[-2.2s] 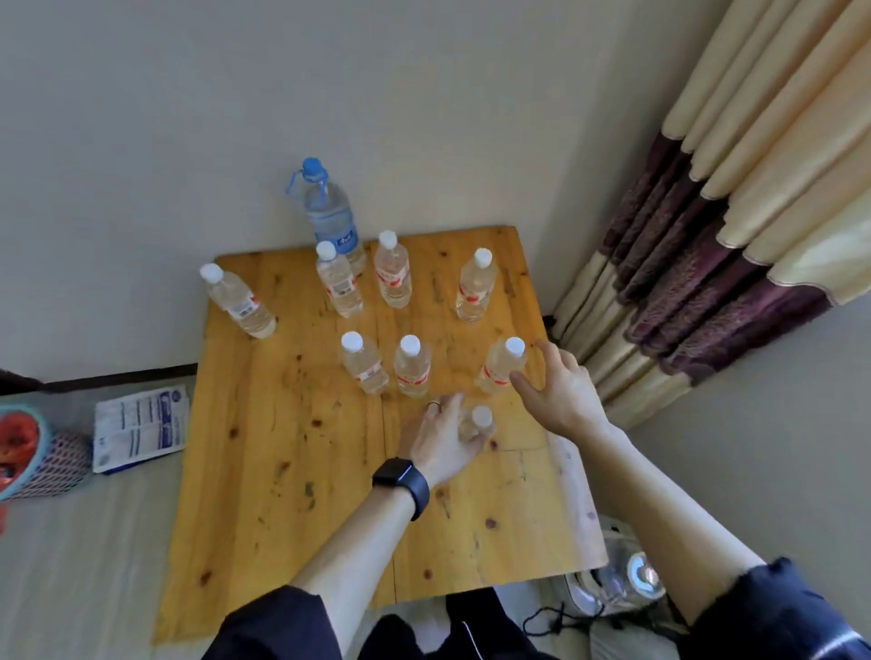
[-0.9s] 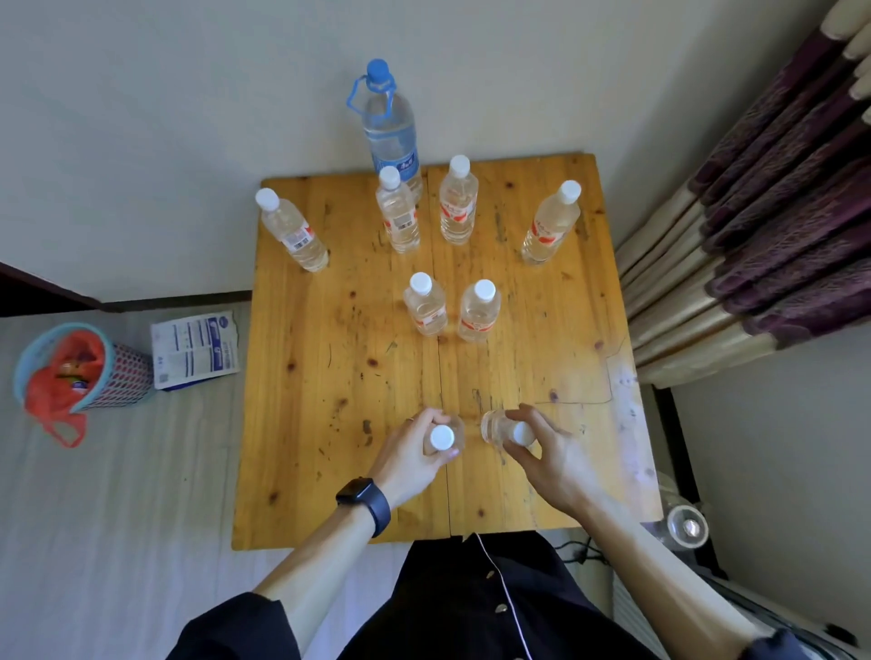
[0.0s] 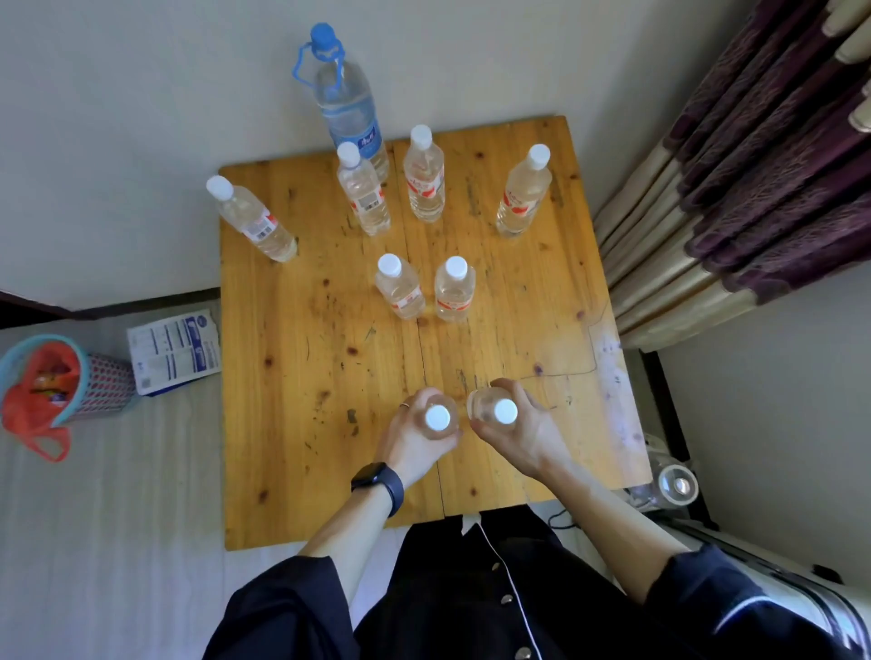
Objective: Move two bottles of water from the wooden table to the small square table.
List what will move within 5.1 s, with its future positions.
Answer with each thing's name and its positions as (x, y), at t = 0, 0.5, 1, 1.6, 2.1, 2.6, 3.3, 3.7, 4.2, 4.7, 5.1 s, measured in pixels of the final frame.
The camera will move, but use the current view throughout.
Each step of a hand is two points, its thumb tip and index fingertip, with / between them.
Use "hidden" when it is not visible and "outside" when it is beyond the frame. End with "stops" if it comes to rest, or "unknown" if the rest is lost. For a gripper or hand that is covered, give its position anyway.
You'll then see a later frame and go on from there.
small clear water bottle with white cap and red label: (438, 416) (465, 406) outside outside hidden hidden hidden hidden hidden hidden hidden
small clear water bottle with white cap and red label: (491, 407) (543, 445) outside outside hidden hidden hidden hidden hidden hidden hidden
left hand: (464, 432)/(444, 400) (487, 427)/(474, 392) outside outside unknown
right hand: (472, 423)/(492, 386) (523, 445)/(557, 423) outside outside unknown

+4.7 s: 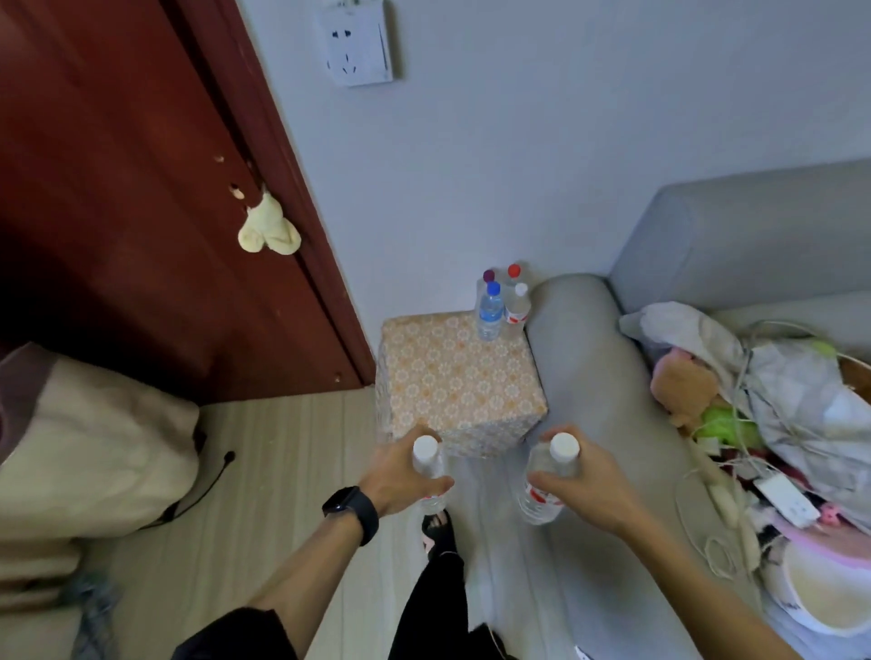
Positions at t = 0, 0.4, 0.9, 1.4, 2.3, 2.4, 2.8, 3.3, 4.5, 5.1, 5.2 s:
small clear water bottle with white cap and red label: (430, 474) (442, 388) (479, 361) (489, 373) (496, 358) (499, 348) (503, 320) (499, 327) stops
small clear water bottle with white cap and red label: (548, 479) (535, 385) (540, 348) (526, 360) (527, 358) (528, 353) (524, 324) stops
left hand: (455, 480)/(439, 443) (457, 387)/(440, 361) (498, 356)/(477, 346) (503, 367)/(484, 352) (508, 350)/(491, 345) (510, 340)/(494, 335) (513, 314)/(498, 310) (509, 323)/(493, 314) (507, 326)/(491, 315) (499, 315)/(490, 294) (497, 299)/(489, 279)
right hand: (531, 478)/(543, 444) (520, 369)/(547, 350) (529, 334)/(545, 326) (522, 353)/(530, 341) (530, 349)/(532, 341) (530, 344)/(532, 336) (524, 319)/(527, 309) (522, 320)/(529, 307) (518, 322)/(526, 306) (535, 297)/(536, 286) (540, 279)/(535, 272)

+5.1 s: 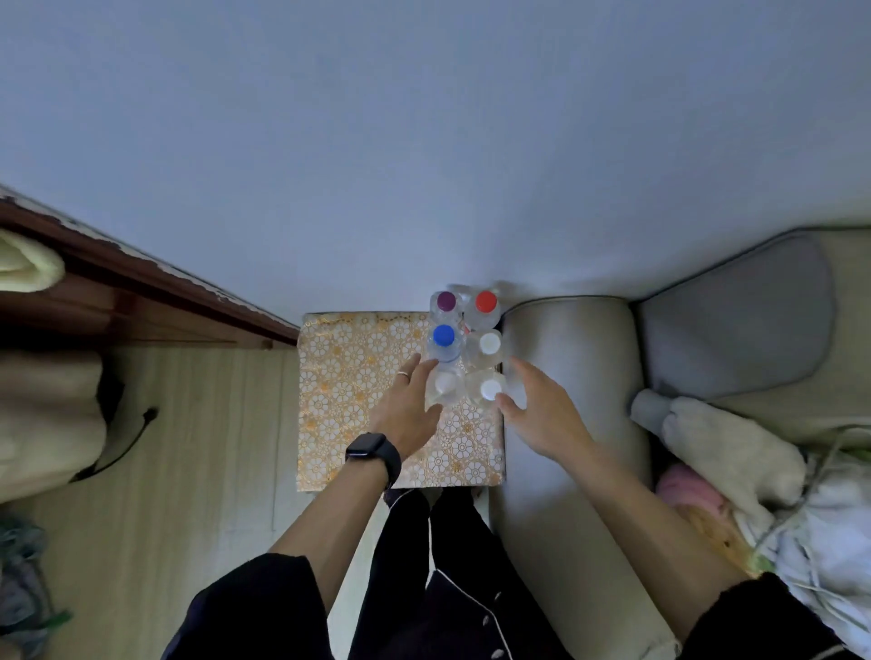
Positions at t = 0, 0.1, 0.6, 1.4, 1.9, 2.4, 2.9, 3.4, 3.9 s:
left hand: (439, 404)/(435, 357) (432, 397)/(430, 350) (205, 196)/(176, 59) unknown
right hand: (500, 394)/(509, 361) (508, 386)/(508, 356) (405, 197)/(390, 105) outside unknown

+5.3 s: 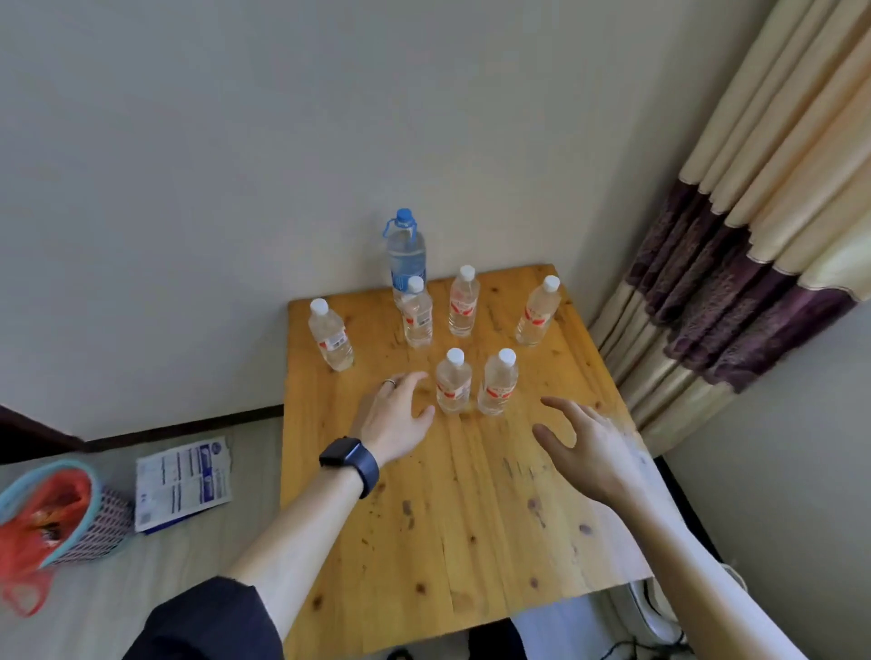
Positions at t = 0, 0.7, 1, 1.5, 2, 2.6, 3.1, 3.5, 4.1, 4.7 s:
small clear water bottle with white cap and red label: (453, 382) (459, 380) (441, 400) (410, 470) (408, 473) (408, 477) (506, 527) outside hidden hidden
small clear water bottle with white cap and red label: (498, 382) (497, 381) (496, 398) (485, 472) (484, 470) (492, 468) (603, 594) outside hidden hidden
left hand: (432, 401)/(425, 371) (462, 366)/(458, 352) (442, 383)/(433, 377) (421, 459)/(408, 450) (439, 465)/(397, 440) (429, 454)/(412, 457) (543, 532)/(518, 506) outside unknown
right hand: (536, 423)/(544, 395) (493, 361)/(500, 355) (498, 383)/(501, 374) (482, 463)/(483, 443) (458, 463)/(486, 424) (475, 456)/(495, 446) (603, 574)/(630, 575) outside unknown

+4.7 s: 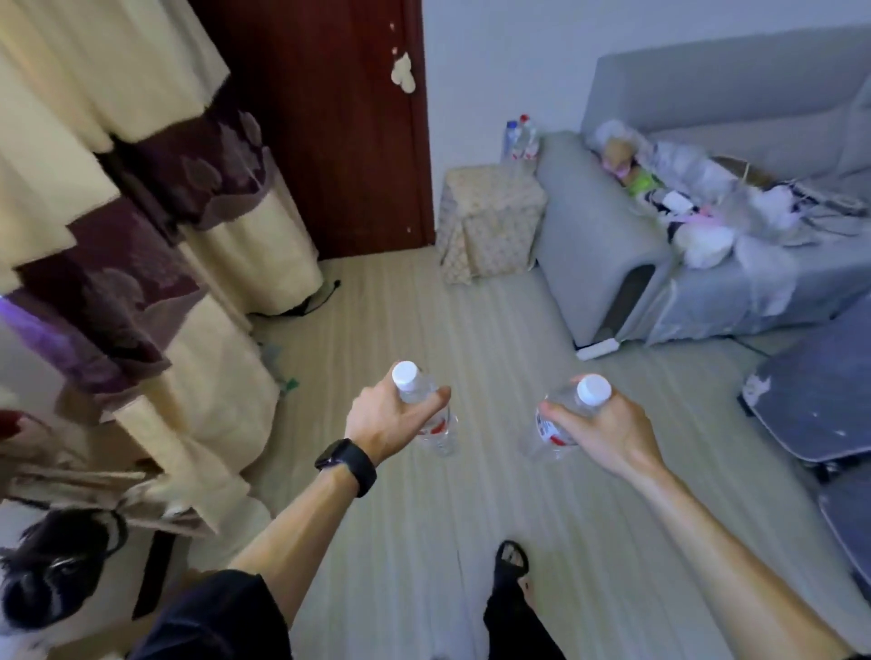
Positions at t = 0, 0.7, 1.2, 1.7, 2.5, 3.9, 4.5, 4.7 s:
small clear water bottle with white cap and red label: (425, 408) (445, 179) (457, 116) (481, 102) (479, 139) (479, 158) (485, 135) (484, 134)
small clear water bottle with white cap and red label: (565, 418) (540, 184) (537, 136) (538, 114) (511, 135) (505, 157) (496, 124) (493, 124)
left hand: (447, 386)/(422, 393) (460, 152)/(441, 166) (474, 97)/(456, 106) (492, 84)/(479, 95) (490, 130)/(479, 133) (482, 155)/(478, 150) (485, 130)/(480, 130) (484, 128)/(480, 129)
right hand: (540, 405)/(567, 399) (527, 165)/(539, 179) (526, 124)/(536, 126) (529, 103)/(538, 108) (501, 128)/(510, 130) (507, 151)/(507, 152) (496, 118)/(497, 118) (493, 118)/(493, 117)

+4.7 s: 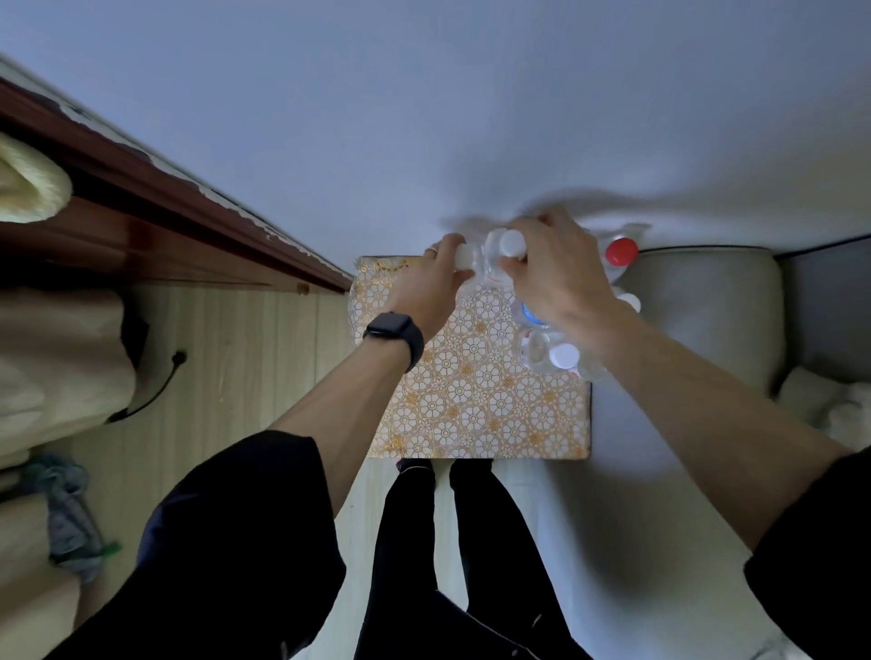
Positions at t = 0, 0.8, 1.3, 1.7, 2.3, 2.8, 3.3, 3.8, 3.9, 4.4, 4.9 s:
left hand: (466, 265)/(455, 243) (473, 275)/(459, 236) (367, 460)/(362, 385) (55, 496)/(27, 404) unknown
right hand: (503, 254)/(512, 226) (533, 282)/(540, 247) (570, 530)/(579, 465) (294, 559)/(288, 435) unknown

